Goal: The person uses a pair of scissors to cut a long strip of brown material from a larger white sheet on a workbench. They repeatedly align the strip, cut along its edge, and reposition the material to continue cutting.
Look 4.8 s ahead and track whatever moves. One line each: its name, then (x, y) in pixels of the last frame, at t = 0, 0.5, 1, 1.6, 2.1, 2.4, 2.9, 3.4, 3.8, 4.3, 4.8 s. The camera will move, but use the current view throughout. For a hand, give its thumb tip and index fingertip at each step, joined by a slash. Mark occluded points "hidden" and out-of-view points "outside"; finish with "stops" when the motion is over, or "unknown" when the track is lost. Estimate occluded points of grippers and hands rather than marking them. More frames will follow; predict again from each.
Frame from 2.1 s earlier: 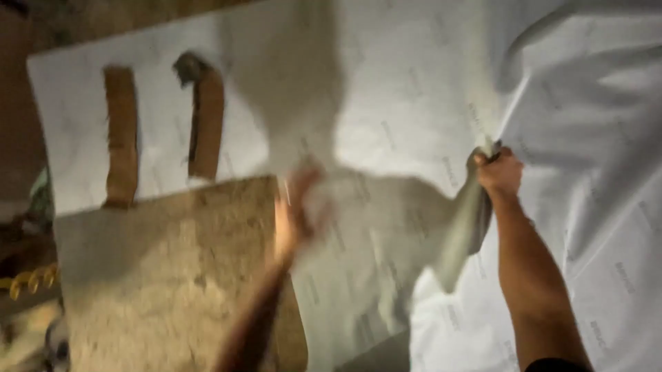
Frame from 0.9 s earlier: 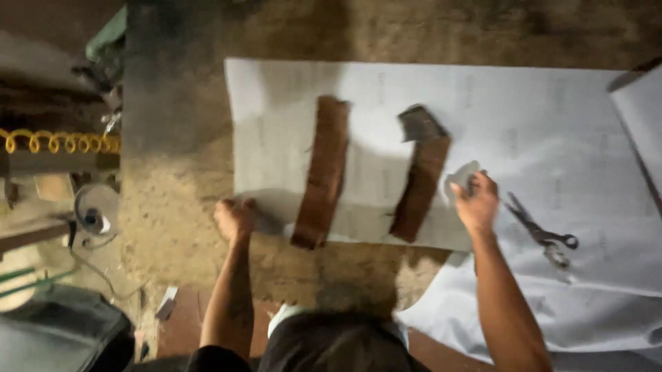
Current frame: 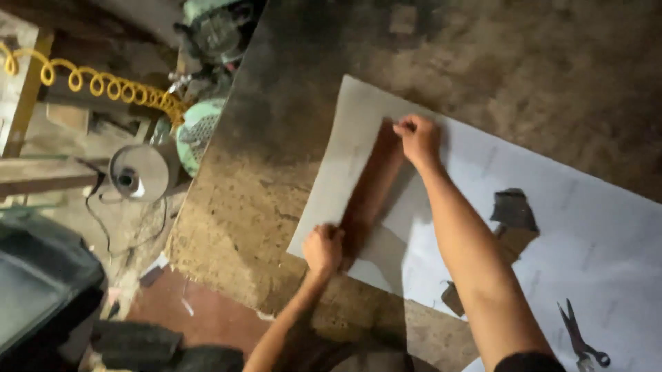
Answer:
worn brown template strip: (372, 191) (347, 178) (339, 168) (329, 177) (333, 177) (334, 174) (330, 172) (338, 164) (338, 173) stops
metal scissors: (579, 343) (579, 343) (579, 343) (579, 343) (579, 343) (579, 343) (579, 343) (579, 343) (579, 343) (567, 333) (559, 339)
left hand: (345, 232)/(336, 233) (321, 228)/(310, 224) (309, 224)/(300, 222) (329, 274)/(320, 242) (330, 274)/(324, 245) (329, 273)/(324, 246) (329, 272)/(326, 245) (329, 273)/(327, 244) (328, 275)/(326, 244) (327, 282)/(319, 246) (323, 325)/(299, 299)
right hand: (395, 128)/(402, 124) (368, 105)/(373, 104) (364, 101)/(368, 101) (324, 177)/(335, 142) (327, 132)/(342, 100) (339, 107)/(350, 79) (303, 182)/(320, 143) (366, 127)/(391, 95) (536, 245)/(544, 237) (570, 352)/(587, 341) (554, 370)/(553, 357)

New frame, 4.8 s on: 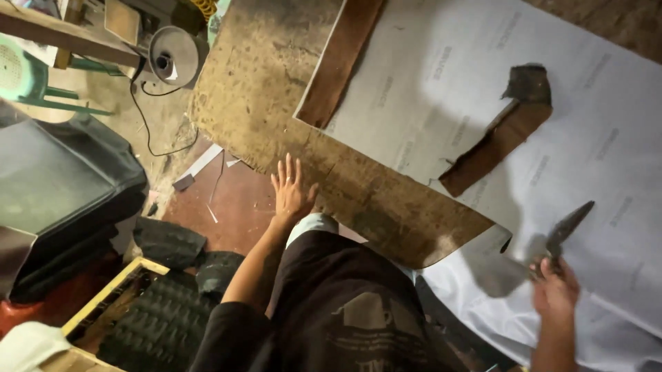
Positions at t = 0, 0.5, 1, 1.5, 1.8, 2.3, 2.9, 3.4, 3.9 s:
worn brown template strip: (348, 41) (348, 41) (348, 41) (343, 38) (345, 39) (344, 39) (344, 34) (341, 29) (345, 26)
metal scissors: (556, 240) (379, 212) (328, 197) (348, 171) (348, 171) (348, 171) (348, 171) (350, 179) (300, 188)
left hand: (316, 183)/(298, 158) (319, 106)/(319, 72) (321, 56)/(327, 34) outside outside outside outside (322, 99)/(330, 79) (321, 111)/(333, 82)
right hand: (542, 259)/(545, 251) (378, 234)/(374, 232) (315, 206)/(322, 205) (311, 124)/(322, 126) (313, 121)/(315, 126) (310, 123)/(315, 128) (311, 122)/(322, 124) (335, 196)/(347, 191) (280, 213)/(287, 207)

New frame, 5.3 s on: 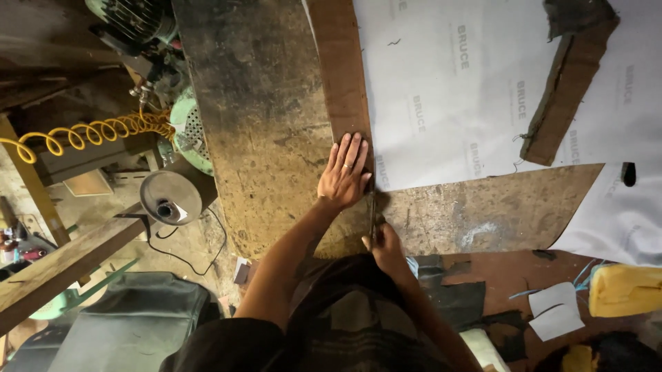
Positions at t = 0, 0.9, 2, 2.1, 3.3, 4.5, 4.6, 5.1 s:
metal scissors: (372, 212) (376, 177) (370, 128) (370, 123) (362, 75) (370, 30) (377, 13) outside
left hand: (370, 176)/(367, 143) (369, 173)/(363, 141) (367, 168)/(364, 137) (368, 165)/(364, 135) (361, 148)/(353, 126) (344, 20)/outside stops
right hand: (362, 239)/(372, 237) (368, 209)/(377, 209) (361, 164)/(373, 165) (362, 157)/(374, 158) (349, 102)/(361, 103) (382, 71)/(389, 67) (399, 48)/(404, 39) outside

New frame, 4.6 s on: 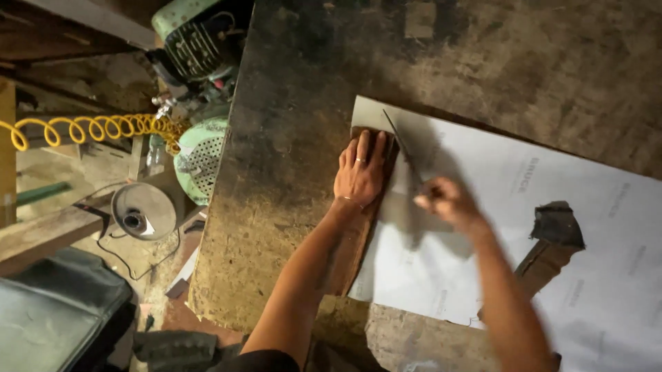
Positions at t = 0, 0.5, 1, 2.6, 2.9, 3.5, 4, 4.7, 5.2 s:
worn brown template strip: (364, 215) (366, 210) (364, 209) (307, 226) (283, 231) (278, 241) (400, 341) (452, 357) (452, 357)
metal scissors: (410, 162) (437, 143) (424, 136) (464, 339) stops
smooth brown strip with white backing: hidden hidden hidden (312, 219) (291, 219) (285, 225) (286, 224) (370, 288) (415, 237)
left hand: (382, 160)/(384, 137) (380, 160)/(382, 135) (378, 159)/(381, 135) (255, 159)/(253, 151) (218, 180)/(219, 172) (215, 213)/(201, 199) (224, 192)/(206, 185) (359, 296)/(355, 276) (447, 176)/(445, 153)
right hand: (417, 199)/(424, 192) (462, 162)/(467, 154) (446, 155)/(457, 143) (392, 297)/(401, 283) (328, 277)/(338, 268) (336, 279)/(339, 280) outside/(455, 360) (322, 328)/(370, 289) (393, 279)/(396, 275)

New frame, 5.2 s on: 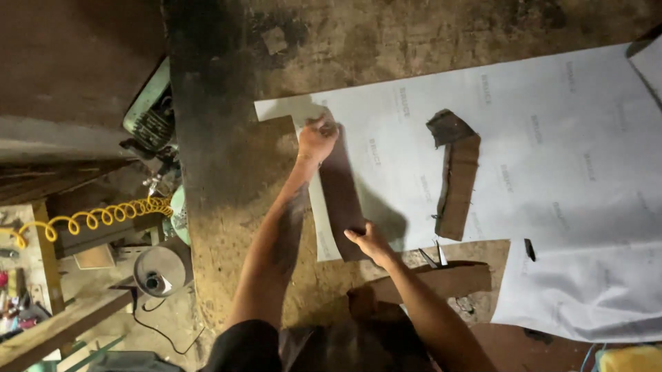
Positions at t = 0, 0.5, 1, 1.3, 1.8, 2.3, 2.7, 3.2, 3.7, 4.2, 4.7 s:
worn brown template strip: (429, 282) (429, 282) (429, 282) (429, 282) (429, 282) (429, 282) (429, 282) (429, 282) (429, 282) (411, 283) (426, 287)
metal scissors: (441, 265) (441, 265) (441, 265) (441, 265) (441, 265) (441, 265) (441, 265) (441, 265) (441, 265) (441, 265) (447, 287)
smooth brown strip with white backing: (339, 188) (333, 178) (328, 175) stops
left hand: (333, 131)/(325, 117) (318, 139)/(307, 134) (313, 136)/(305, 129) (316, 137)/(304, 130) (317, 137)/(304, 129) (317, 139)/(305, 130) (317, 138)/(304, 130) (316, 138)/(303, 130) (316, 137)/(302, 129) (343, 234)/(335, 219) (417, 269)/(417, 251)
right hand: (343, 231)/(348, 230) (347, 241)/(356, 238) (341, 244)/(356, 249) (342, 248)/(354, 247) (343, 250)/(354, 248) (343, 250)/(354, 248) (344, 250)/(356, 248) (346, 250)/(357, 248) (345, 249)/(356, 248) (446, 279)/(453, 275) (443, 311)/(464, 303)

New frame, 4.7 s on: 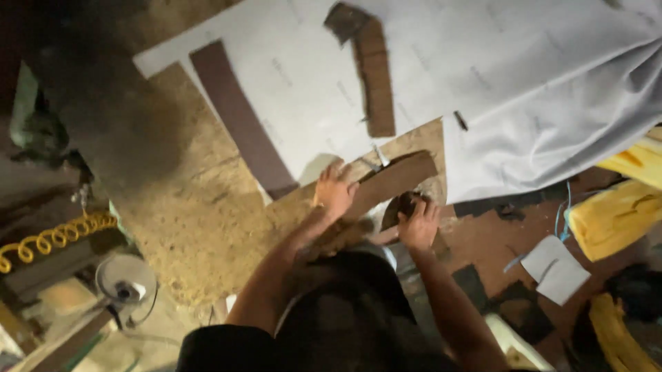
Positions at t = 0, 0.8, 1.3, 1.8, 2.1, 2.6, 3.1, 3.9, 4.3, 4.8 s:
worn brown template strip: (372, 194) (381, 191) (381, 191) (381, 191) (381, 191) (368, 202) (362, 207) (363, 200) (358, 202) (363, 201)
frayed brown strip with dark underside: (373, 72) (376, 52) (379, 46) (384, 76) (387, 93) stops
metal scissors: (398, 191) (439, 255) (436, 216) (438, 214) (432, 215) (430, 138) (427, 156) (353, 200) (411, 190) (467, 135)
left hand: (360, 182)/(354, 165) outside (386, 125)/(368, 102) (394, 151)/(393, 149) (384, 172)/(384, 173) (323, 229)/(306, 225) (295, 224)/(294, 221) (337, 235)/(343, 211) (318, 245)/(322, 218) (305, 226)/(290, 221)
right hand: (399, 213)/(415, 199) (459, 284)/(445, 271) (439, 244)/(438, 246) (433, 243)/(443, 245) (427, 240)/(431, 242) (429, 166)/(439, 161) (427, 182)/(435, 176) (367, 218)/(373, 200) (422, 207)/(419, 179) (456, 164)/(468, 158)

